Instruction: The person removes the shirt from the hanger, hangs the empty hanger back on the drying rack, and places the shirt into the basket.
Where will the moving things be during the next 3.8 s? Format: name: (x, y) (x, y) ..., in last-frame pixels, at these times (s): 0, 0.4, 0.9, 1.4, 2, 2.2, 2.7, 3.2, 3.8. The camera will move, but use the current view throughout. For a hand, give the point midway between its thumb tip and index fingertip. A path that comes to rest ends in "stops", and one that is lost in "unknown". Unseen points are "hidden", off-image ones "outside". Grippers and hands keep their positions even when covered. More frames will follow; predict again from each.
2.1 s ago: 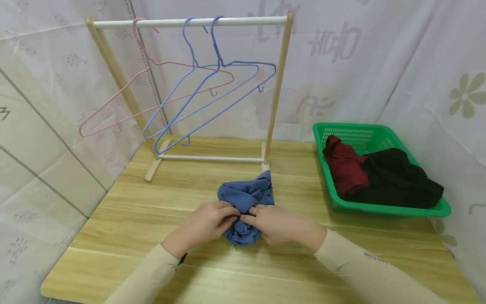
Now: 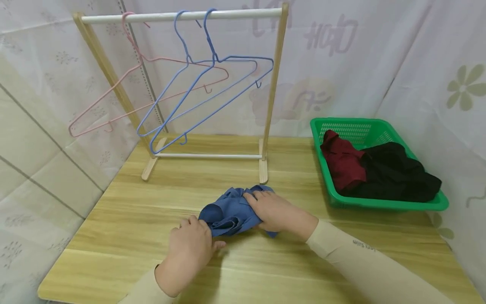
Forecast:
blue shirt: (238, 212) (240, 211) (234, 209) (245, 208) (247, 210) (251, 210) (250, 212) (262, 219) hidden
left hand: (222, 234) (231, 218) (239, 240) (249, 214) (254, 216) (252, 217) (247, 215) (252, 228) unknown
right hand: (258, 212) (258, 212) (258, 211) (258, 210) (260, 216) (262, 218) (264, 213) (277, 218) unknown

